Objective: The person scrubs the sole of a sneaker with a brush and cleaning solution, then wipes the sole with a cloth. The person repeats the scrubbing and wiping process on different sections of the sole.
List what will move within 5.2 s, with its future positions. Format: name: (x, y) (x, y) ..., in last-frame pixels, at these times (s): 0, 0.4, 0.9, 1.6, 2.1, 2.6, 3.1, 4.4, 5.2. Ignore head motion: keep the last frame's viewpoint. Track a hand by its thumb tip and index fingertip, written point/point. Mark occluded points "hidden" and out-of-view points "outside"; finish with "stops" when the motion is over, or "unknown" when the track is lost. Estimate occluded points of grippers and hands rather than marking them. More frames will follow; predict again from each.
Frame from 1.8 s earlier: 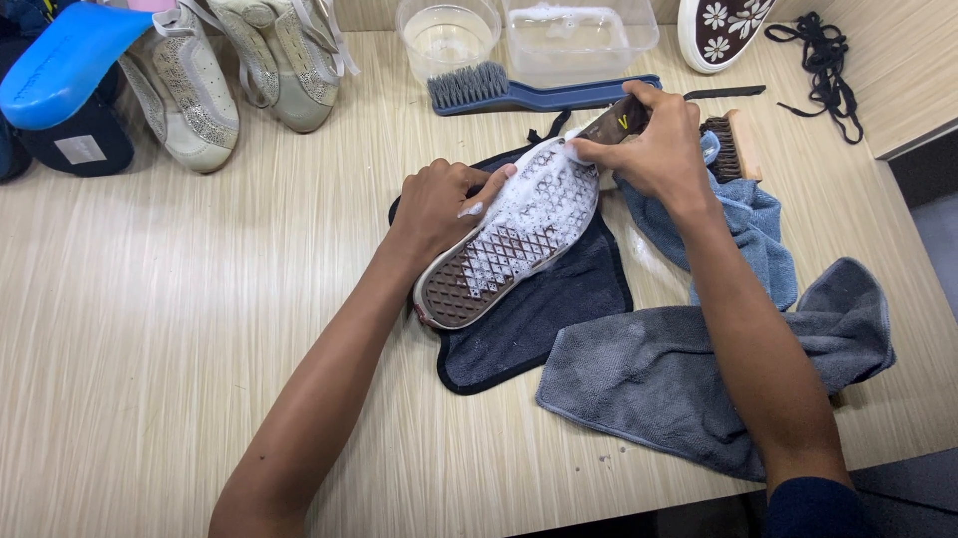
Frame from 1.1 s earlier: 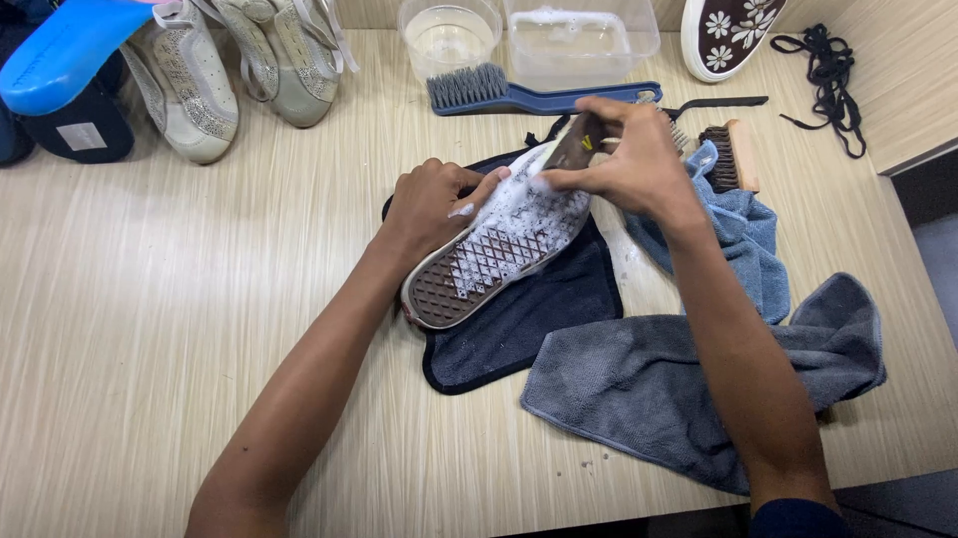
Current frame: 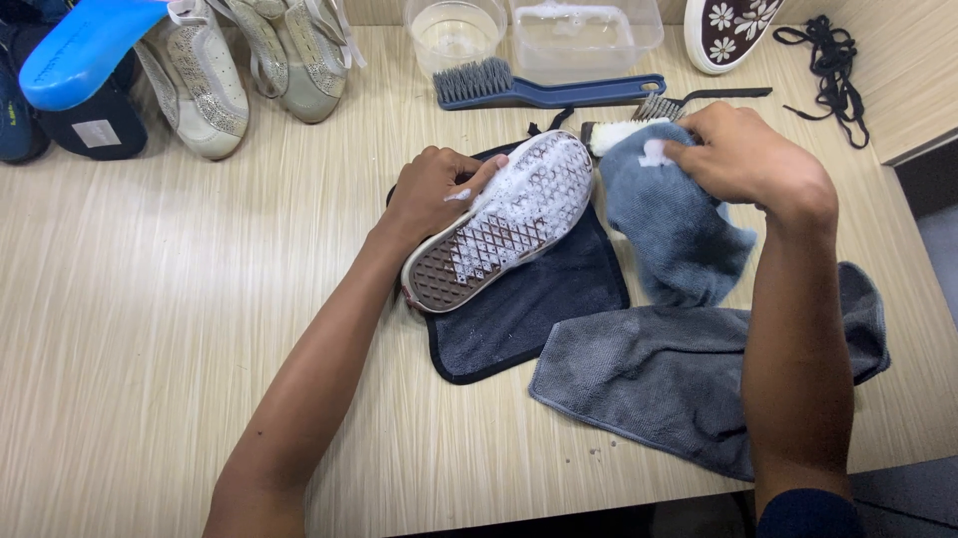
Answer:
light blue microfiber cloth: (674, 217) (595, 218) (650, 225) (554, 244) (580, 205) (603, 192) (611, 195) (629, 210) (582, 232)
left hand: (504, 161)/(490, 200) (483, 174)/(462, 196) (491, 160)/(465, 206) (487, 158)/(461, 205) (494, 154)/(472, 198) (485, 139)/(471, 204) (484, 149)/(456, 207) (483, 150)/(458, 202) (477, 151)/(450, 203)
right hand: (657, 147)/(671, 167) (493, 191)/(493, 157) (579, 145)/(585, 126) (462, 262)/(471, 238) (522, 180)/(549, 182) (550, 130)/(567, 124) (566, 146)/(576, 148) (527, 183)/(546, 191) (510, 218)/(540, 221)

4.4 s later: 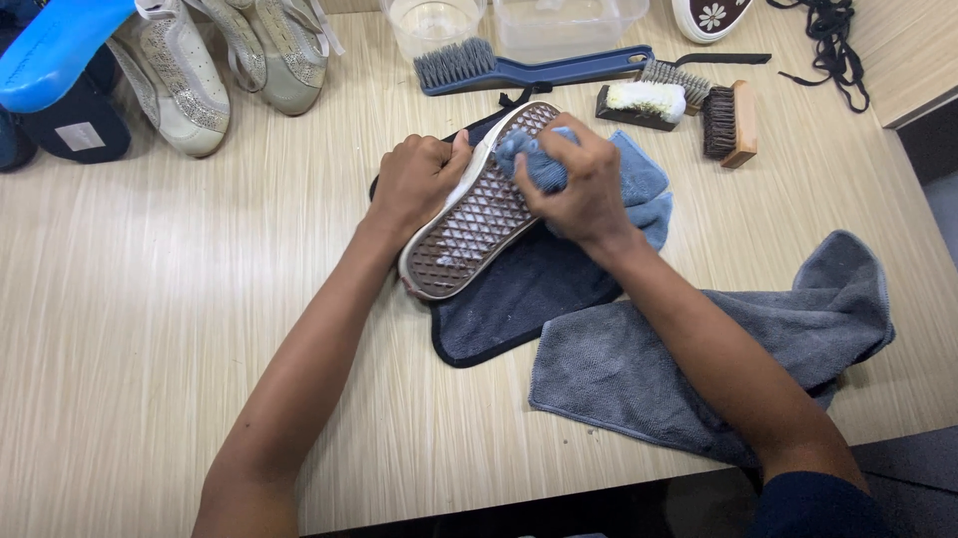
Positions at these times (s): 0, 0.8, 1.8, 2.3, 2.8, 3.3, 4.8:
brown sneaker with waffle sole: (482, 206) (479, 204) (486, 204) (476, 207) (486, 155) (489, 156) (448, 143)
dark wooden brush with white bristles: (641, 105) (641, 105) (566, 91) (525, 130) (574, 101) (648, 91) hidden
light blue microfiber cloth: (606, 179) (559, 205) (678, 195) stops
left hand: (467, 132)/(447, 187) (462, 133)/(438, 188) (470, 130)/(431, 180) (470, 120)/(431, 173) (417, 140)/(425, 58) (448, 224)/(463, 126) (510, 199)/(469, 93)
right hand: (511, 162)/(531, 169) (493, 198)/(525, 199) (548, 119)/(583, 67) (482, 159)/(518, 119) (544, 108)/(560, 67) (669, 84)/(646, 81) unknown

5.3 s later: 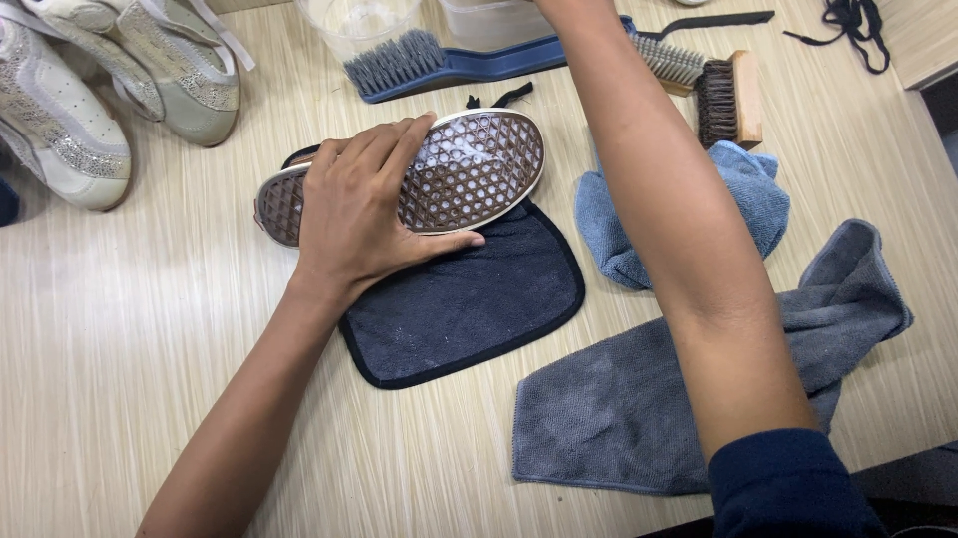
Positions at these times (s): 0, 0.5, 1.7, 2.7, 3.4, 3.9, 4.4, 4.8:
brown sneaker with waffle sole: (404, 181) (406, 179) (394, 173) (422, 194) (429, 195) (428, 194) (428, 187) (426, 194)
dark wooden brush with white bristles: hidden hidden (551, 120) (546, 131) (520, 166) (515, 173) (524, 126) (499, 175)
left hand: (486, 249)/(432, 116) (469, 249)/(439, 120) (485, 220)/(414, 106) (499, 234)/(415, 121) (511, 234)/(413, 144) (512, 231)/(413, 146) (505, 226)/(411, 136) (503, 228)/(410, 145)

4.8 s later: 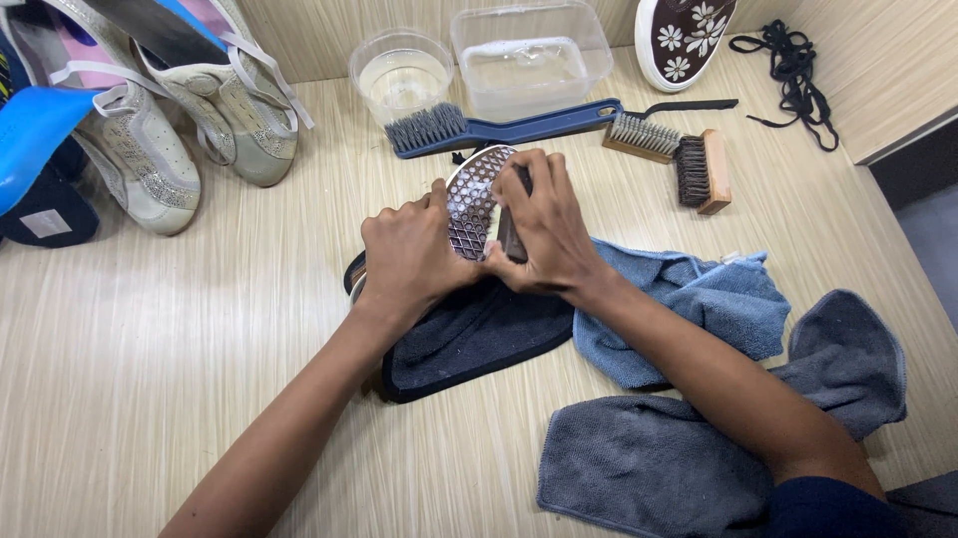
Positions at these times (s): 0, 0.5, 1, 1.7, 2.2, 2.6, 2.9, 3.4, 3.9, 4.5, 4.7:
brown sneaker with waffle sole: (446, 236) (447, 236) (469, 239) (459, 248) (460, 249) (460, 250) (463, 242) (460, 250) (456, 252) (453, 235) (449, 239)
dark wooden brush with white bristles: (509, 221) (513, 198) (552, 157) (542, 191) (545, 199) (549, 175) (553, 170) (547, 164) (541, 182) (517, 159) (523, 162)
left hand: (511, 267)/(435, 196) (514, 263)/(435, 196) (534, 256)/(472, 148) (503, 288)/(486, 157) (497, 288)/(485, 157) (492, 293)/(485, 159) (502, 287)/(484, 160) (513, 273)/(487, 159) (507, 283)/(488, 166) (503, 268)/(474, 161) (500, 267)/(472, 158)
right hand: (491, 247)/(505, 203) (496, 215)/(515, 176) (524, 192)/(546, 159) (520, 220)/(534, 179) (525, 219)/(539, 183) (532, 204)/(544, 169) (537, 199)/(549, 169) (529, 201)/(541, 171) (526, 217)/(536, 186) (502, 183)/(519, 160) (510, 190)/(519, 164)

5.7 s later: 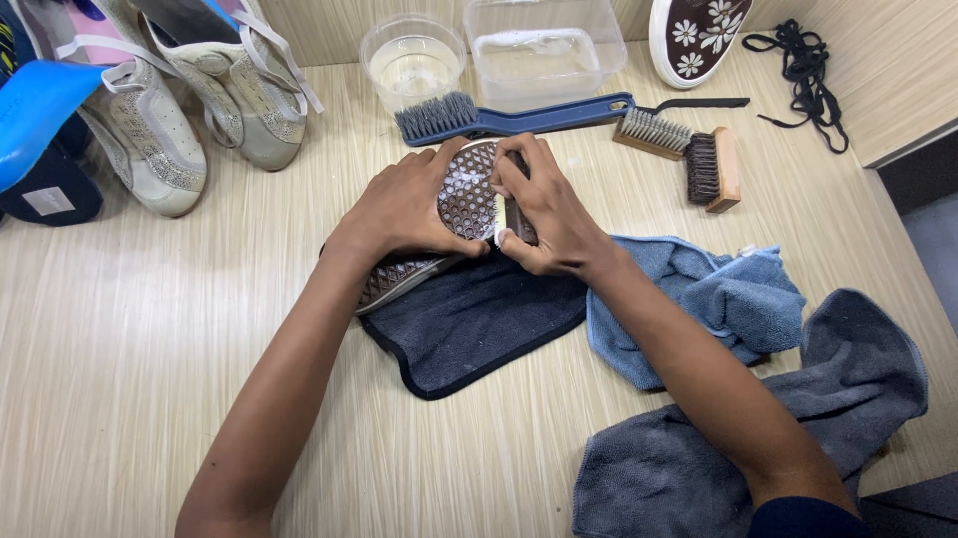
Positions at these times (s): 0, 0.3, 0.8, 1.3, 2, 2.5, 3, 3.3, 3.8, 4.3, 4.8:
dark wooden brush with white bristles: (513, 209) (515, 199) (511, 197) (528, 162) (510, 209) (519, 172) (526, 165) (532, 157) (521, 191) (511, 214) (529, 167)
right hand: (503, 223)/(515, 179) (504, 223)/(510, 180) (502, 220)/(513, 174) (505, 197)/(524, 157) (500, 224)/(510, 184) (506, 203)/(522, 166) (503, 201)/(521, 164) (512, 202)/(524, 160) (506, 224)/(517, 184) (500, 230)/(508, 190) (510, 204)/(526, 168)

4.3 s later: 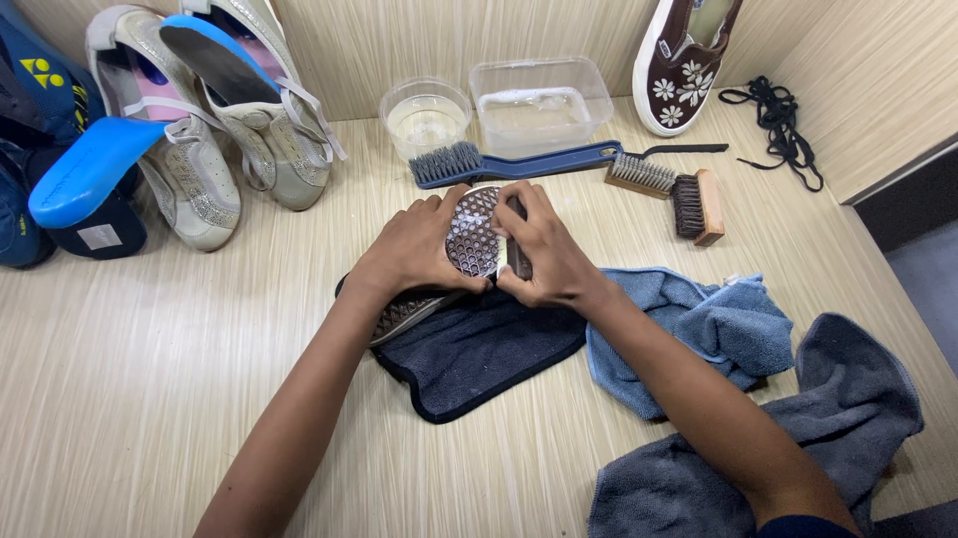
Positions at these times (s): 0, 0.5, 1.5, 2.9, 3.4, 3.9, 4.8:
brown sneaker with waffle sole: (448, 265) (448, 259) (448, 262) (451, 262) (456, 251) (457, 248) (454, 257)
dark wooden brush with white bristles: (513, 247) (528, 205) (518, 239) (545, 79) (510, 96) (534, 82) (557, 187)
left hand: (490, 286)/(469, 189) (491, 288)/(468, 189) (489, 291)/(466, 187) (489, 287)/(462, 184) (493, 278)/(465, 180) (499, 287)/(468, 182) (516, 280)/(496, 203)
right hand: (503, 261)/(510, 226) (512, 238)/(526, 206) (504, 253)/(506, 217) (512, 77)/(557, 56) (482, 96)/(535, 42) (519, 52)/(536, 41) (533, 178)/(558, 169)

